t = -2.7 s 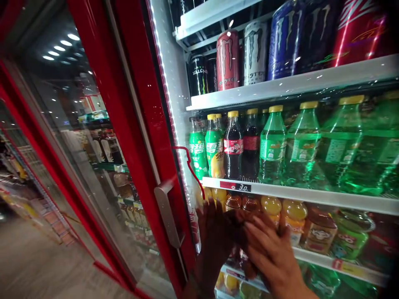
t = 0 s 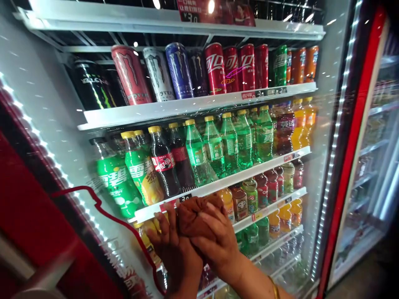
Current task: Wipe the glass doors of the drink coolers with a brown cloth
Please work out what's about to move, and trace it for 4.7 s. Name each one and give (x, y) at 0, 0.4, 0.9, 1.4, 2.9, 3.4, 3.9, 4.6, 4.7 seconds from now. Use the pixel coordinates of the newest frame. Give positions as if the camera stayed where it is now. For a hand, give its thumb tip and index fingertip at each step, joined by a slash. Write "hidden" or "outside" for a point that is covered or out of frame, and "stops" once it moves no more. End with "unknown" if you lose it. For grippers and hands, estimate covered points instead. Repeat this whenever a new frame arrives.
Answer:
brown cloth: (195, 216) (201, 213) (227, 201) (257, 185) hidden (276, 163) (264, 180) (294, 159) (293, 154)
left hand: (184, 224)/(177, 207) (189, 218)/(183, 204) (207, 211)/(208, 193) (222, 203)/(223, 182) (254, 188)/(250, 169) (259, 189)/(253, 169) (257, 191)/(254, 169) (257, 186)/(259, 166) (258, 184)/(261, 166)
right hand: (209, 231)/(204, 233) (222, 226)/(216, 227) (242, 210)/(235, 212) (259, 197)/(256, 196) unknown

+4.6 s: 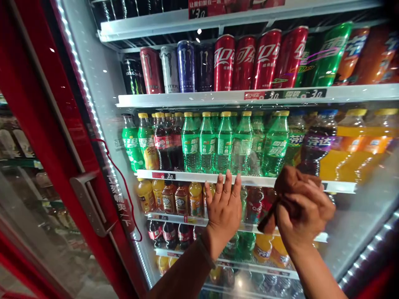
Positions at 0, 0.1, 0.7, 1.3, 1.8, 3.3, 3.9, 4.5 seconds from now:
brown cloth: (291, 187) (288, 180) (269, 199) (314, 200) (357, 208) outside outside (398, 160)
left hand: (233, 195)/(237, 177) (234, 194)/(238, 177) (245, 193)/(258, 174) (276, 190)/(295, 170) (307, 187)/(327, 167) (390, 135)/outside outside outside
right hand: (276, 200)/(284, 200) (273, 195)/(281, 193) (273, 210)/(269, 210) (312, 205)/(311, 202) (351, 210)/(354, 206) outside outside (394, 153)/outside

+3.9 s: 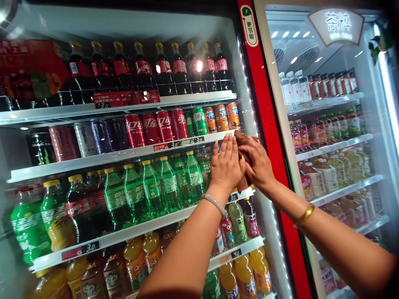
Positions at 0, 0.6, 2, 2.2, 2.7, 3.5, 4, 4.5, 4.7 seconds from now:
brown cloth: (243, 158) (248, 172) (226, 164) (209, 135) (187, 133) (167, 158) (135, 152) (98, 181) (82, 194)
left hand: (242, 158)/(235, 139) (246, 156)/(236, 137) (206, 162)/(198, 142) (198, 154)/(189, 132) (171, 156)/(165, 134) (140, 168)/(140, 142) (109, 174)/(104, 147) (84, 180)/(82, 152) (75, 186)/(76, 161)
right hand: (243, 158)/(240, 149) (246, 168)/(243, 154) (220, 162)/(214, 154) (204, 141)/(206, 128) (185, 143)/(185, 128) (161, 156)/(156, 145) (132, 153)/(127, 143) unknown

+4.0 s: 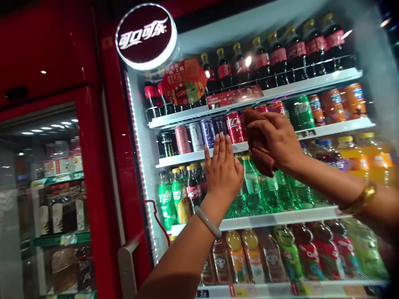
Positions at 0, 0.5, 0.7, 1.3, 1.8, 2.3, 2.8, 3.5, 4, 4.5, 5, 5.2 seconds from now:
brown cloth: (257, 141) (229, 166) (218, 176) (219, 189) (208, 188) (187, 160) (174, 140) (166, 148) (188, 126) (199, 128) (220, 123) (238, 101)
left hand: (233, 161)/(230, 137) (214, 165)/(212, 142) (207, 170)/(206, 149) (189, 179)/(189, 155) (181, 178)/(175, 155) (169, 168)/(165, 147) (160, 155)/(155, 134) (154, 146)/(150, 130) (169, 138)/(163, 119) (181, 134)/(175, 115) (211, 114)/(205, 93) (213, 114)/(211, 92)

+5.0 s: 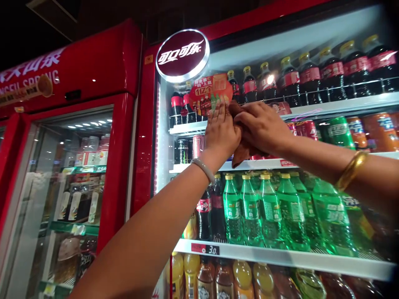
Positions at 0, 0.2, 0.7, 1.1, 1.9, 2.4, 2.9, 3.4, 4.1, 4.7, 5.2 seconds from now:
brown cloth: (242, 135) (263, 115) (263, 117) (267, 115) (267, 129) (267, 137) (307, 117) (329, 110) (365, 100) (384, 105) outside
left hand: (233, 125)/(229, 105) (235, 126)/(235, 105) (240, 125)/(239, 100) (235, 138)/(241, 105) (235, 134)/(237, 103) (237, 129)/(242, 102) (272, 125)/(280, 91) (271, 128)/(285, 92) (321, 119)/(337, 91) (318, 125)/(336, 92) (366, 113)/(369, 86)
right hand: (243, 125)/(239, 119) (254, 114)/(251, 110) (259, 109)/(259, 106) (265, 112)/(261, 106) unknown

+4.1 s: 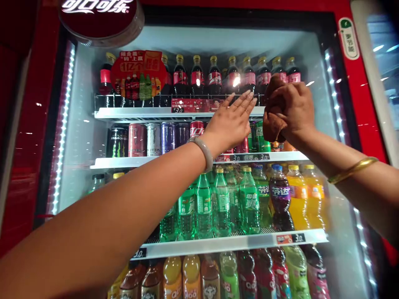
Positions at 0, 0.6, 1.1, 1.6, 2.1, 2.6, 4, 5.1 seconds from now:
brown cloth: (273, 110) (287, 117) (296, 118) (313, 117) (328, 115) (345, 123) (334, 168) (284, 174)
left hand: (244, 122)/(257, 98) (243, 127)/(257, 99) (274, 120)/(279, 99) (300, 115)/(302, 95) (311, 123)/(321, 106) (310, 128)/(313, 108) (305, 169)/(308, 144) (273, 182)/(273, 160)
right hand: (267, 112)/(262, 101) (291, 115)/(291, 105) (290, 121)/(287, 111) unknown

